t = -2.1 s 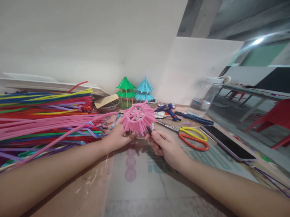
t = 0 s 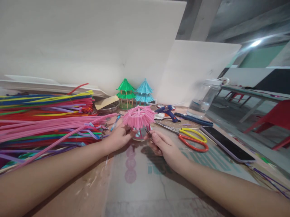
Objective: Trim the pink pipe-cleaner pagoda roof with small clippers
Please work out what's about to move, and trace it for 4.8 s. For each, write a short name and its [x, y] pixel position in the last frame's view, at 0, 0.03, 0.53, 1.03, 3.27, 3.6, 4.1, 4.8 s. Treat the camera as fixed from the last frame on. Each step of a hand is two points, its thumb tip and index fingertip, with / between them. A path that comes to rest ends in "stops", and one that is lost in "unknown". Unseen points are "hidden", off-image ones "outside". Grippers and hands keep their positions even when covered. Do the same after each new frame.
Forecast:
small dark clippers: [150, 134] [149, 134] [147, 136] [148, 133] [150, 132] [150, 132] [150, 133] [154, 131]
left hand: [137, 130]/[131, 137] [136, 129]/[130, 136] [133, 133]/[133, 128] [141, 130]/[133, 128] [141, 131]/[134, 131] unknown
right hand: [150, 132]/[145, 141] [149, 133]/[145, 142] [143, 137]/[144, 142] [147, 132]/[145, 141] [149, 132]/[148, 139] [148, 132]/[147, 139] [149, 131]/[148, 141] [155, 128]/[151, 138]

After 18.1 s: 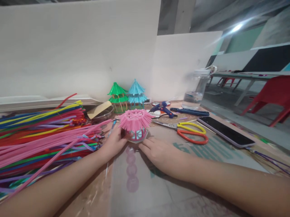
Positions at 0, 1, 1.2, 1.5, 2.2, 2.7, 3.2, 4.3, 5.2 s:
right hand: [146, 151]/[141, 151] [143, 132]/[142, 136] [143, 132]/[142, 136] [145, 127]/[150, 139] [146, 127]/[150, 138] [146, 126]/[148, 137] [144, 128]/[150, 137] [144, 128]/[148, 137] [145, 128]/[146, 136]

